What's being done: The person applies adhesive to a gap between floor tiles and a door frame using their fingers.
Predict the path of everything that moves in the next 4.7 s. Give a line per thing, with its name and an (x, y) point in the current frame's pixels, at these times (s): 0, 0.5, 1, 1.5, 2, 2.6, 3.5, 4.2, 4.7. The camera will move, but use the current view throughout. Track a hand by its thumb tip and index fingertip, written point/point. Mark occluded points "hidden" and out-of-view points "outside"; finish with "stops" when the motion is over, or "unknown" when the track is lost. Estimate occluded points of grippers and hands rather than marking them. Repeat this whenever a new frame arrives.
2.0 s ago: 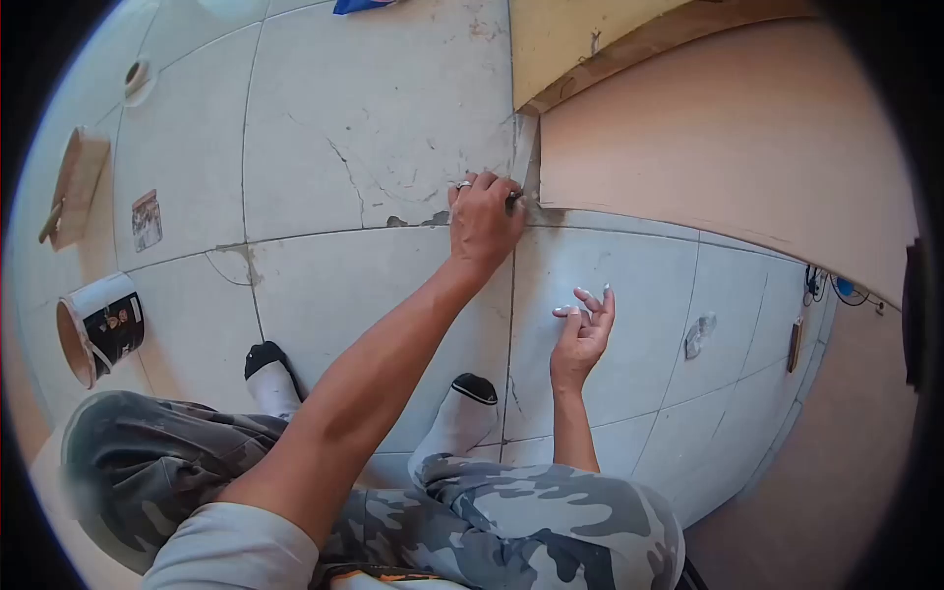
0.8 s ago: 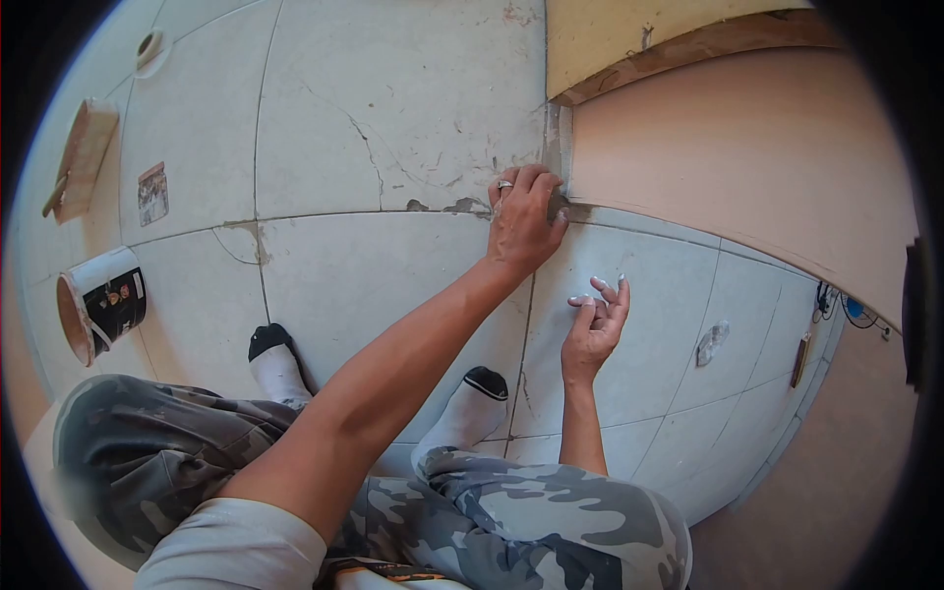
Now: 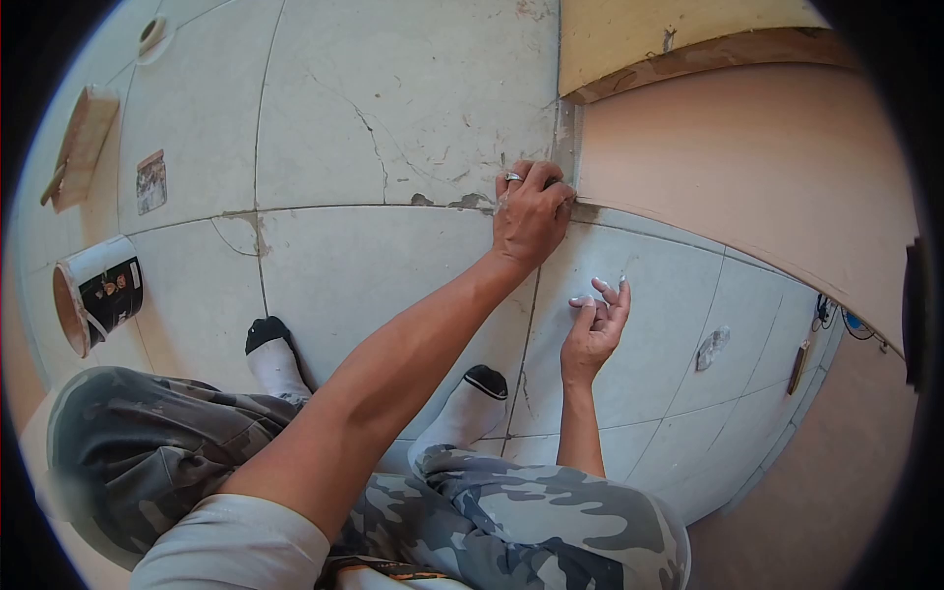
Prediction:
blue and white glue pouch: outside outside outside outside outside outside (365, 0) (355, 67) (349, 66)
left hand: (566, 201)/(569, 197) (564, 203)/(566, 193) (565, 205)/(565, 195) (566, 207)/(566, 199) (559, 229)/(567, 196) (562, 239)/(568, 203) (573, 260)/(572, 223) (568, 220)/(565, 182) (563, 239)/(559, 204)

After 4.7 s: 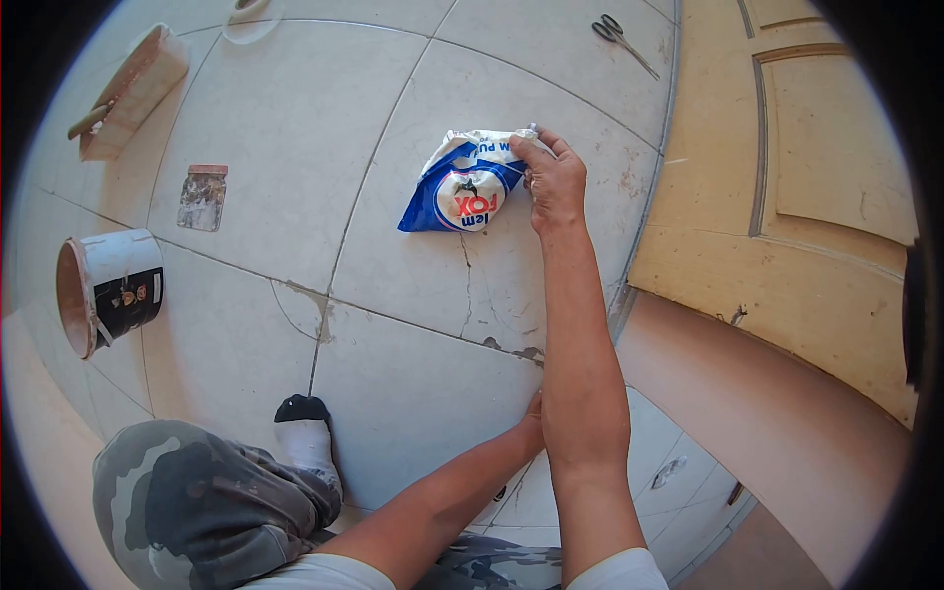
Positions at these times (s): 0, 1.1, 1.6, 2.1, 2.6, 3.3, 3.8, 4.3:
right hand: (512, 140)/(530, 132) (516, 142)/(524, 137) (511, 136)/(557, 141) (512, 137)/(529, 130) (528, 153)/(538, 140) (621, 341)/(619, 312) (615, 335)/(630, 303) (613, 329)/(635, 299)

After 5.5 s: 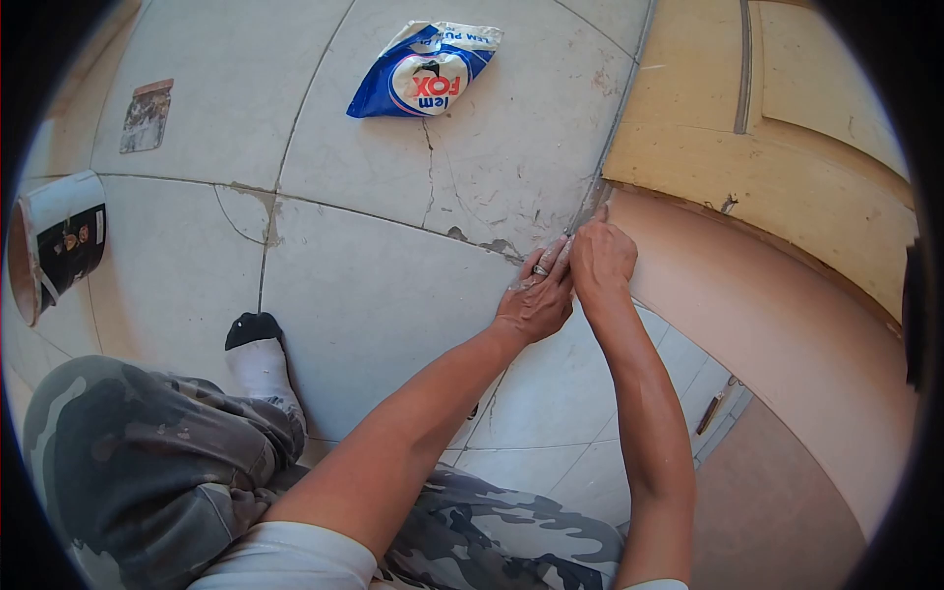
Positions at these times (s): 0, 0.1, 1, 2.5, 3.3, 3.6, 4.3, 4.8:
left hand: (566, 295)/(578, 259) (566, 294)/(578, 259) (565, 294)/(577, 255) (560, 290)/(577, 256) (557, 305)/(566, 282) (562, 301)/(565, 280) (568, 297)/(578, 274) (573, 296)/(584, 268)
right hand: (586, 232)/(607, 212) (587, 238)/(605, 220) (594, 241)/(604, 238) (592, 258)/(594, 262) (492, 61)/(524, 62) (480, 28)/(507, 35) (483, 26)/(485, 29) (487, 29)/(487, 31)

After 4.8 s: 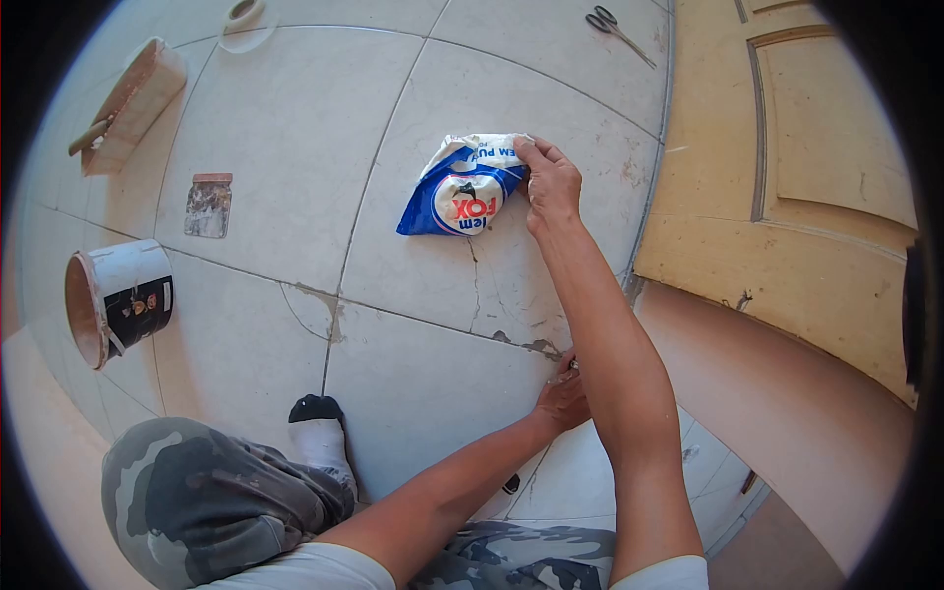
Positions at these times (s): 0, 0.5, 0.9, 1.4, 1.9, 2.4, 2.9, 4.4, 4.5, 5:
blue and white glue pouch: (463, 189) (462, 190) (464, 191) (467, 186) (467, 186) (467, 186) (467, 186) (471, 182) (478, 197) (471, 279)
left hand: (605, 387)/(616, 360) (600, 392)/(601, 374) (599, 389)/(608, 366) (597, 381)/(610, 352) (599, 382)/(609, 352) (595, 381)/(611, 353) (593, 380)/(611, 353) (488, 210)/(453, 145) (494, 222)/(468, 152) (519, 305)/(518, 264)
right hand: (517, 139)/(519, 139) (517, 142)/(524, 138) (524, 152)/(539, 145) (641, 336)/(638, 313) (621, 352)/(630, 339) (628, 348)/(633, 337) (631, 345)/(636, 338) (586, 468)/(565, 445) (565, 453)/(552, 429) (569, 339)/(582, 305)

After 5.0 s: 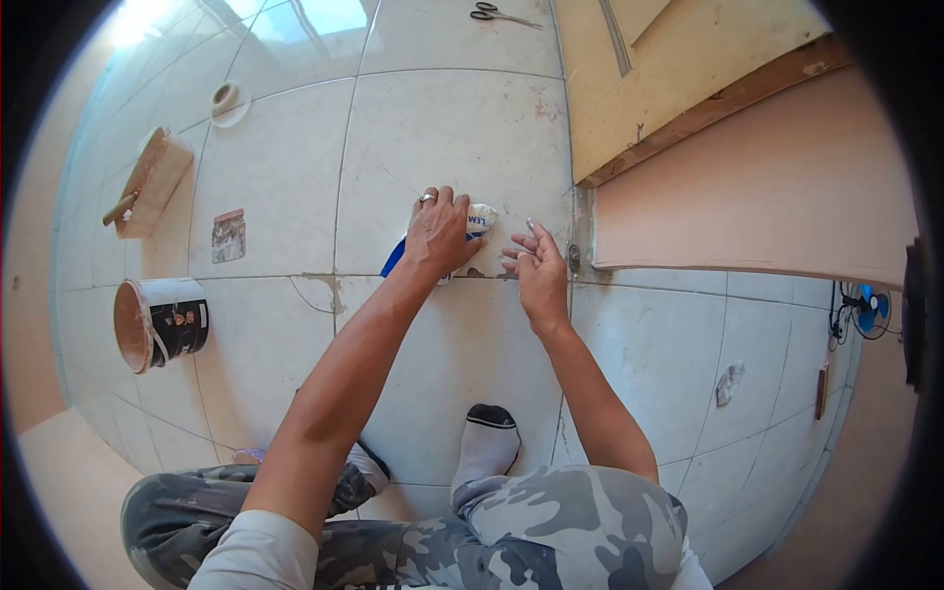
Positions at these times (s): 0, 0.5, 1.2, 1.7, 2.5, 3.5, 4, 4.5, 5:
blue and white glue pouch: (438, 239) (434, 255) (435, 265) (431, 268) (438, 266) stops
left hand: (476, 241)/(462, 206) (474, 240)/(472, 218) (486, 244)/(478, 234) stops
right hand: (524, 251)/(530, 222) (500, 244)/(497, 225) (504, 247)/(495, 231) (500, 247)/(491, 235) (548, 280)/(534, 263) (601, 297)/(590, 258) stops

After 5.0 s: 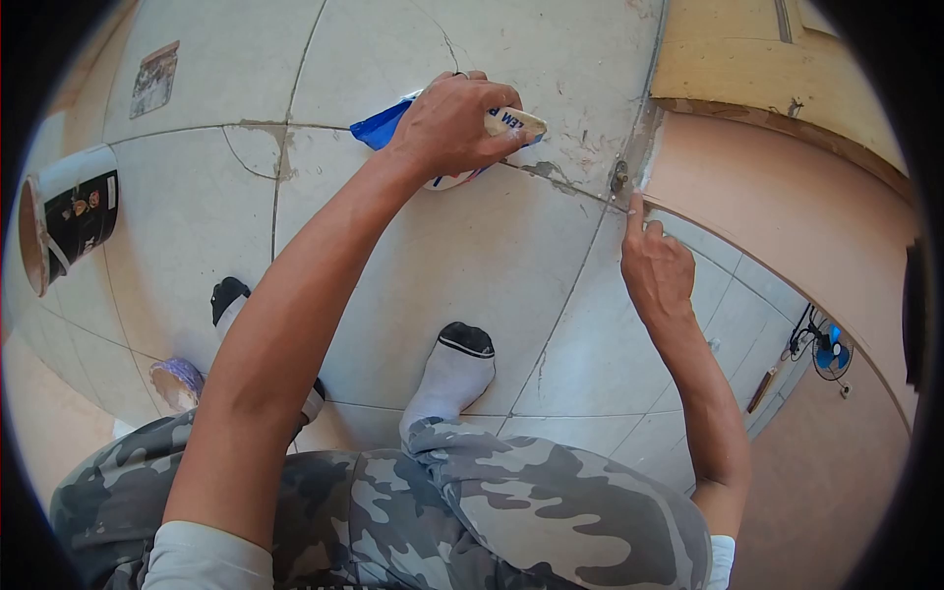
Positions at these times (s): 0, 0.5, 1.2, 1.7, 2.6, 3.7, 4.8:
left hand: (527, 134)/(509, 110) (527, 139)/(513, 120) (529, 145)/(523, 125) (524, 145)/(522, 128) (523, 152)/(512, 135) stops
right hand: (646, 240)/(641, 194) (579, 216)/(591, 171) (552, 168)/(541, 136) (549, 164)/(537, 137) (639, 178)/(643, 149) (639, 136)/(650, 124) (644, 145)/(659, 115)

